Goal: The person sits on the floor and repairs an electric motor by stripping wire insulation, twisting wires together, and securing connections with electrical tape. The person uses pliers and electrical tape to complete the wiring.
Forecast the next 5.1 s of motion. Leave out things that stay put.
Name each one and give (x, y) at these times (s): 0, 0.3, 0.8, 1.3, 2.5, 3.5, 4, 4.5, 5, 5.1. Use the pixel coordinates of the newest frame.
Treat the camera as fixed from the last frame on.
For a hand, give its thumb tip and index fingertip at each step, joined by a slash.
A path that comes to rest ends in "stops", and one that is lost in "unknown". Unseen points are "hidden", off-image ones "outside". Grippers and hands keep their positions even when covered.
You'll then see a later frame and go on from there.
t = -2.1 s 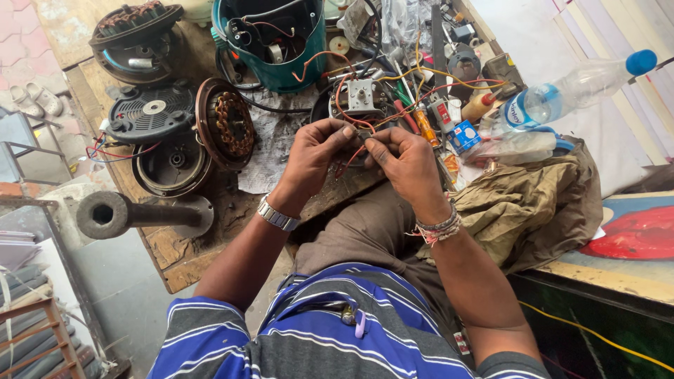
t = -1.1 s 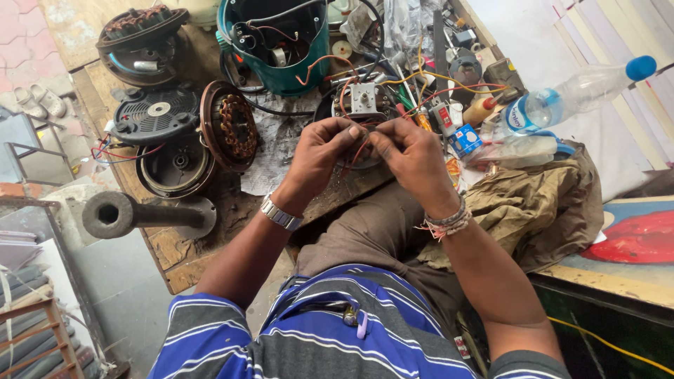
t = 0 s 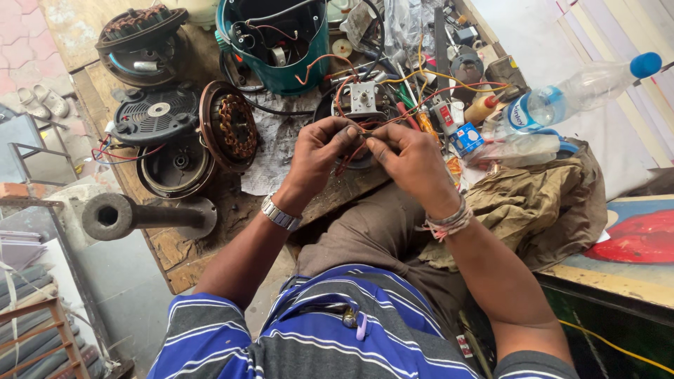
green-handled cutter: hidden hidden hidden hidden hidden (407, 174) (404, 143) (426, 208) (390, 178) (374, 177)
left hand: (353, 129)/(359, 131) (352, 129)/(358, 131) (353, 128)/(358, 130) (355, 130)/(360, 131) (353, 122)/(358, 126) (359, 138)/(362, 131) (355, 129)/(357, 129) (343, 124)/(348, 125) stops
right hand: (371, 143)/(373, 139) (369, 144)/(373, 137) (366, 140)/(370, 136) (373, 154)/(369, 135) (371, 135)/(378, 132) (378, 140)/(375, 148) (397, 152)/(392, 145) (416, 180)/(423, 178) (398, 164)/(401, 151) (395, 161)/(398, 145)

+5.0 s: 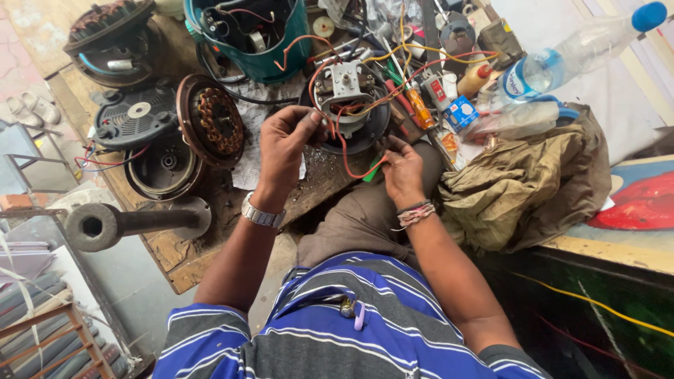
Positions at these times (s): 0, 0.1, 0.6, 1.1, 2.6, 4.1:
red and orange motor lead wires: (339, 128) (337, 126) (342, 117) (337, 117) (346, 118) (348, 114)
green-handled cutter: (373, 168) (354, 171) stops
left hand: (315, 115)/(321, 116) (316, 115)/(322, 116) (335, 120)/(341, 120) (318, 117)/(323, 114) (322, 121)/(326, 115) (345, 127)/(340, 112)
right hand: (386, 150)/(389, 136) (383, 147)/(385, 131) (348, 142)/(349, 119) (353, 123)/(352, 118) (358, 122)/(355, 116) (357, 116)/(357, 107)

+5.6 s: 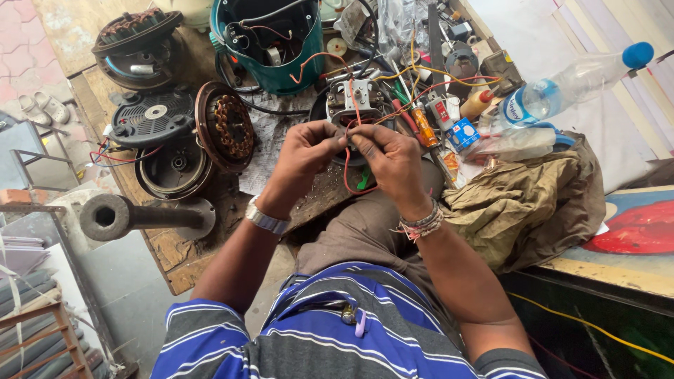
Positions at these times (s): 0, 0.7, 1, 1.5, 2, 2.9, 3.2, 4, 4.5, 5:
red and orange motor lead wires: (353, 127) (362, 124) (374, 123) (369, 125) (362, 127) stops
left hand: (343, 140)/(344, 142) (359, 143)/(356, 127) (362, 143)/(358, 133) (360, 133)/(373, 135) (355, 132)/(360, 128) (361, 140)/(362, 142) (365, 141)/(365, 144) (368, 142)/(370, 144) (366, 144)/(369, 148) (375, 148)/(379, 147)
right hand: (355, 137)/(353, 131) (370, 132)/(366, 125) (389, 120)/(386, 115) (388, 127)/(385, 117) (372, 135)/(373, 129) (381, 137)/(382, 117) (377, 136)/(375, 127) (380, 134)/(377, 128) (378, 140)/(373, 134) (380, 132)/(374, 131)

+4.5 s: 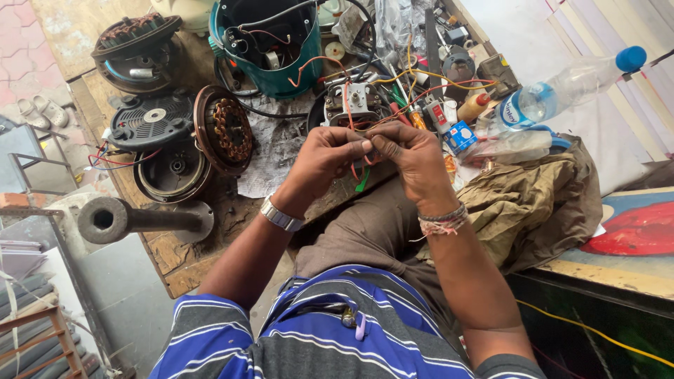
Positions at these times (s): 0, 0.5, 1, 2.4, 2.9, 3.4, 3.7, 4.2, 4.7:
left hand: (365, 144)/(367, 149) (374, 148)/(377, 148) (360, 154)/(367, 144) (311, 131)/(320, 112) (285, 134)/(289, 117) (326, 112)/(331, 109) (337, 119)/(344, 113) (343, 127)/(349, 123) (342, 123)/(345, 117)
right hand: (376, 141)/(372, 135) (378, 132)/(372, 132) (374, 146)/(387, 139) (381, 133)/(384, 130) (375, 133)/(378, 130) stops

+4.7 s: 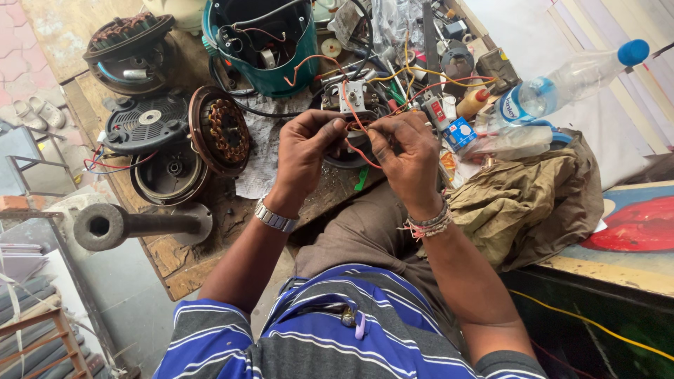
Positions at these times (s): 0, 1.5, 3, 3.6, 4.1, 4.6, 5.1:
left hand: (338, 122)/(342, 116) (343, 126)/(350, 130) (348, 130)/(353, 129) (352, 134)/(356, 133) (346, 128)/(350, 129) (351, 132)/(355, 133) (342, 125)/(350, 134)

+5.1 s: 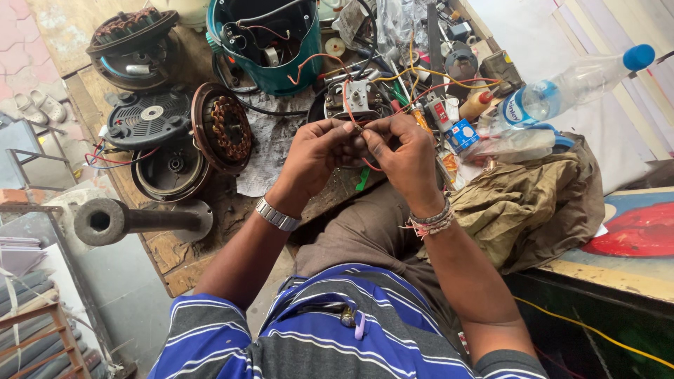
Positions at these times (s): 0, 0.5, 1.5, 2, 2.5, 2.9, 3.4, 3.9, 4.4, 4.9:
left hand: (346, 124)/(354, 133) (349, 126)/(354, 133) (354, 147)/(366, 134) (359, 139)/(362, 132) (356, 140)/(361, 136) (354, 139)/(358, 139) (354, 135)/(356, 131) (357, 134)/(358, 133) (350, 126)/(356, 121) (350, 128)/(355, 123)

